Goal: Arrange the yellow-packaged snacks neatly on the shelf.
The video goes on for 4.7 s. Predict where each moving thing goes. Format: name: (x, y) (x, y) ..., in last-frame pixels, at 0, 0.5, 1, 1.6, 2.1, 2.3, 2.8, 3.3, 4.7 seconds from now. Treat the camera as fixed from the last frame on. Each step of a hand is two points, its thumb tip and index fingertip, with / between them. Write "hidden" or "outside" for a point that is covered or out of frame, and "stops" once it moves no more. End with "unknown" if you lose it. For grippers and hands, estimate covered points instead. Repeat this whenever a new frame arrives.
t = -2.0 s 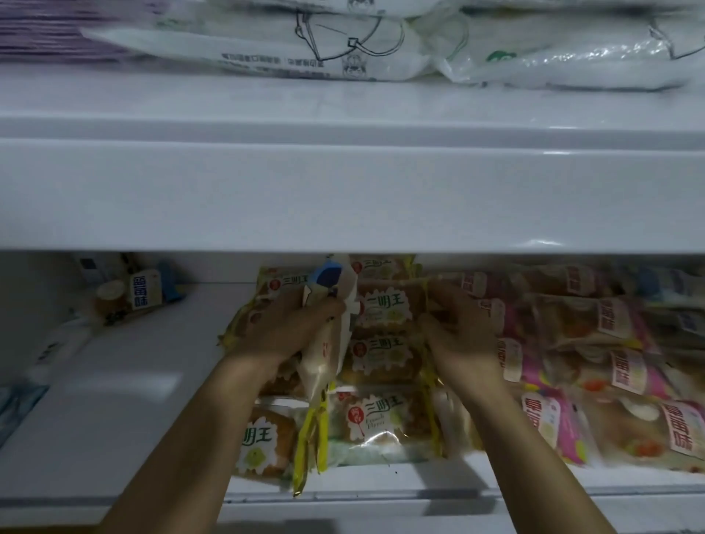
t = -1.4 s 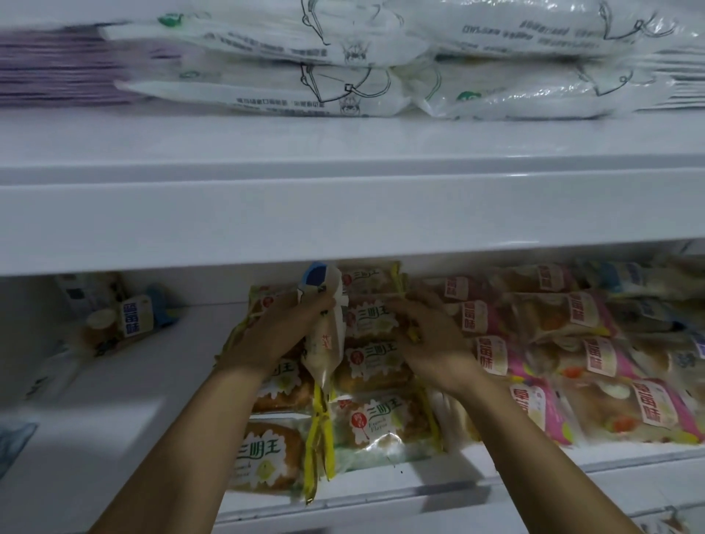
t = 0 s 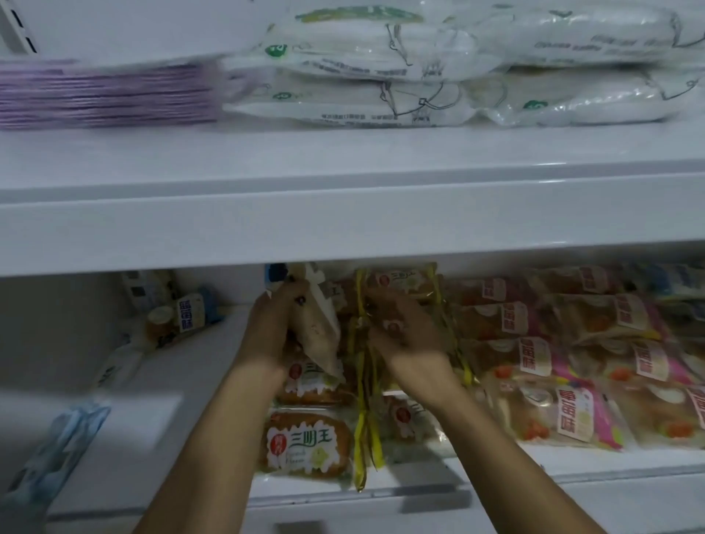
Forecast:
blue blueberry bread packet: (311, 317) (604, 359) outside outside outside outside outside outside hidden
left hand: (303, 283)/(311, 281) (594, 351)/(559, 317) outside outside outside outside outside outside (191, 354)/(163, 306)
right hand: (370, 327)/(364, 292) (650, 396)/(645, 346) outside outside outside outside outside outside (259, 371)/(254, 324)

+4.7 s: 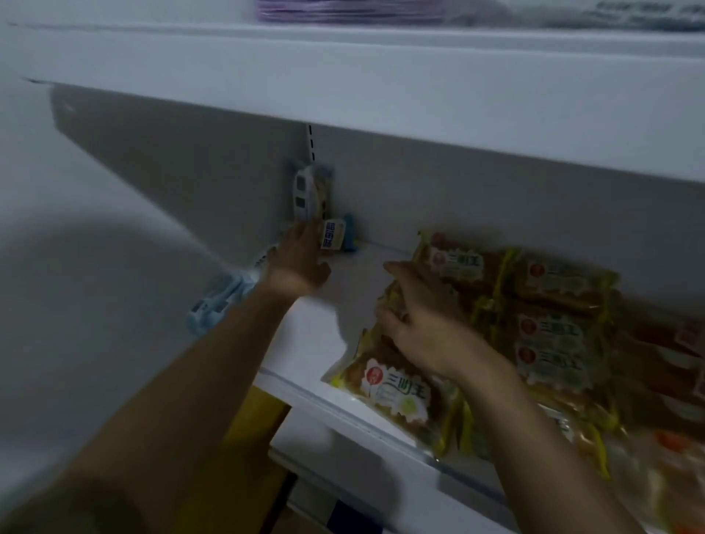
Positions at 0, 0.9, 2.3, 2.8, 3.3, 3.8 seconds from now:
blue blueberry bread packet: (331, 235) (339, 218) outside hidden hidden hidden
blue blueberry bread packet: (310, 193) hidden outside hidden hidden hidden
left hand: (324, 266)/(315, 219) (351, 231)/(361, 217) outside unknown
right hand: (378, 301)/(387, 259) (363, 247)/(385, 220) unknown

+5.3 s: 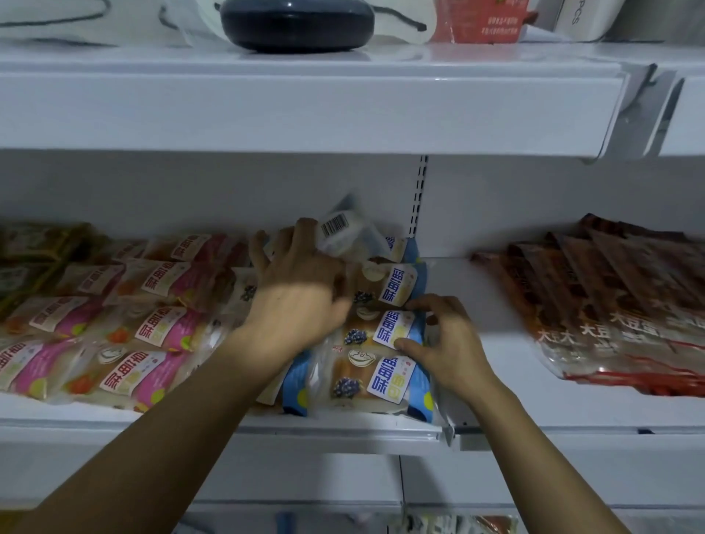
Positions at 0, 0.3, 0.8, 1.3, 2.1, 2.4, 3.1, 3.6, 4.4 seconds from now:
blue blueberry bread packet: (347, 237) (366, 283) (266, 273) (262, 294) (263, 323) (265, 321) (270, 322) (269, 324) (291, 325)
left hand: (341, 282)/(330, 288) (334, 313)/(336, 310) (241, 302)/(217, 289) (197, 269)/(188, 247) (212, 324)/(204, 330) (212, 320)/(203, 324) (278, 399)/(286, 326) (268, 387)/(249, 314) (29, 357)/(36, 311)
right hand: (397, 345)/(407, 310) (396, 291)/(400, 275) (278, 279)/(289, 251) (253, 302)/(298, 270) (284, 321)/(295, 311) (287, 327)/(301, 310) (388, 401)/(372, 362) (348, 381)/(343, 348) (148, 346)/(163, 296)

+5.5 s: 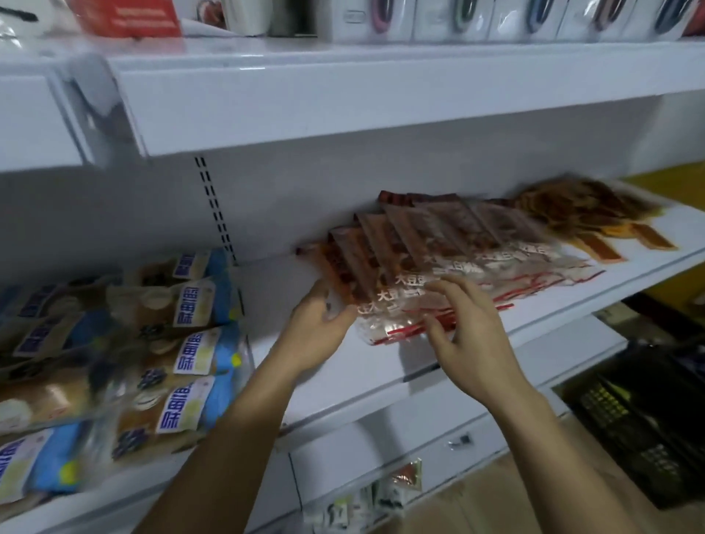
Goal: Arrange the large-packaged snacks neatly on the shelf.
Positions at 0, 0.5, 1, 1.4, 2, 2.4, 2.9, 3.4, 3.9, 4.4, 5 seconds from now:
large red duck-flavor soy snack pack: (328, 270) (335, 252) (395, 237) (418, 246) (360, 290) (333, 310) (319, 306) (322, 298) (322, 298) hidden hidden
large red duck-flavor soy snack pack: hidden hidden hidden hidden (447, 256) (447, 256) (447, 256) (441, 258) (394, 277) (320, 303) (332, 286)
left hand: (360, 307)/(348, 286) (376, 249)/(376, 266) (424, 238)/(425, 235) (439, 232)/(415, 229) (336, 287)/(333, 274) (308, 304)/(271, 271) (312, 310)/(295, 301) (437, 232)/(429, 239) (362, 272)/(359, 249) (289, 293)/(297, 286) (425, 260)/(403, 249)
right hand: (427, 318)/(428, 285) (463, 260)/(465, 258) (474, 240)/(472, 218) (494, 239)/(491, 220) (418, 294)/(414, 294) (343, 298)/(339, 286) (343, 296)/(335, 276) (465, 271)/(452, 260) (401, 267)/(401, 247) (326, 295)/(322, 277) (443, 279)/(437, 260)

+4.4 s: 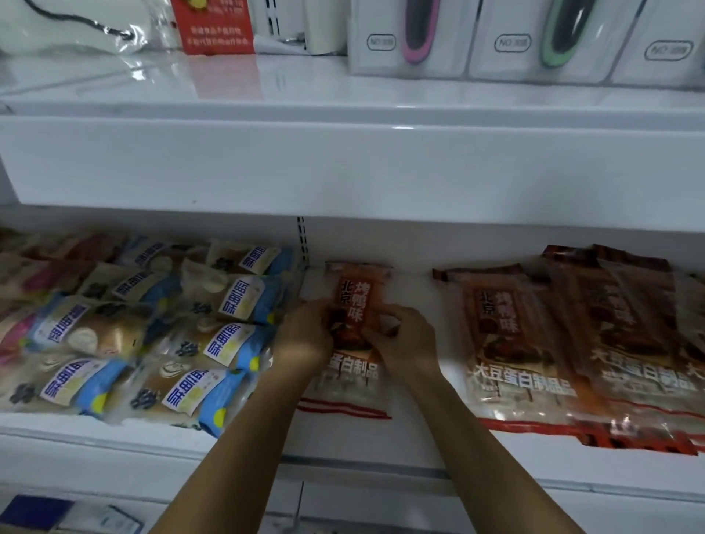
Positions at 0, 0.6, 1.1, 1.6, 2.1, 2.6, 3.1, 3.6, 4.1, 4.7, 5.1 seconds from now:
large red duck-flavor soy snack pack: (509, 347) (507, 343) (506, 332) (431, 340) (425, 342) (422, 338) hidden hidden hidden hidden hidden
large red duck-flavor soy snack pack: hidden hidden hidden hidden (486, 347) (488, 334) (425, 346) (423, 347) (421, 343) (423, 337) (423, 337)
large red duck-flavor soy snack pack: hidden hidden hidden hidden hidden hidden (522, 343) (522, 343) (528, 326) (520, 335) (444, 310)
left hand: (329, 315)/(343, 309) (500, 336)/(477, 311) (492, 314)/(478, 297) (419, 332)/(401, 316) (428, 353)/(424, 317) (432, 355)/(417, 335) (374, 322)/(339, 291) (368, 318)/(333, 287) (457, 350)/(450, 310) (445, 322)/(442, 333) (433, 278)/(442, 285)
right hand: (365, 331)/(371, 309) (515, 368)/(518, 341) (519, 349)/(529, 324) (437, 339)/(442, 333) (482, 343)/(511, 313) (511, 324)/(513, 303) (441, 346)/(445, 327) (464, 341)/(465, 320) (533, 357)/(533, 324) (504, 360)/(512, 325) (449, 311)/(442, 300)

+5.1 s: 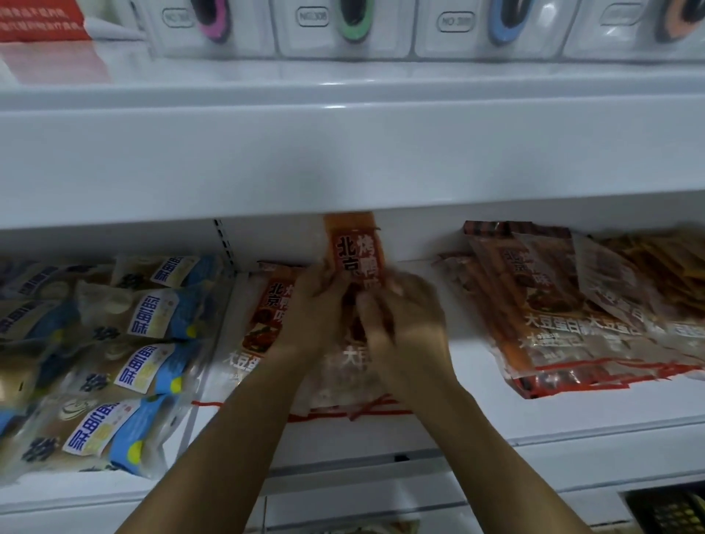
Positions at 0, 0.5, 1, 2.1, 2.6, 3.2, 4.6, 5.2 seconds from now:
large red duck-flavor soy snack pack: (358, 299) (277, 338) stops
large red duck-flavor soy snack pack: (542, 303) (542, 303) (542, 303) (514, 286) (442, 328) (445, 328) hidden hidden
large red duck-flavor soy snack pack: hidden hidden hidden hidden (551, 306) (519, 307) (446, 322) (453, 326)
left hand: (350, 269)/(360, 275) (282, 315)/(263, 284) (427, 316)/(445, 302) (457, 279)/(460, 294) (398, 334)/(381, 296) (547, 306)/(538, 304) (467, 306)/(472, 296) (547, 302)/(521, 286)
right hand: (365, 300)/(360, 290) (301, 315)/(293, 325) (506, 298)/(504, 282) (536, 286)/(543, 268) (444, 346)/(441, 317) (571, 320)/(552, 309) (533, 315)/(524, 306) (579, 324)/(566, 304)

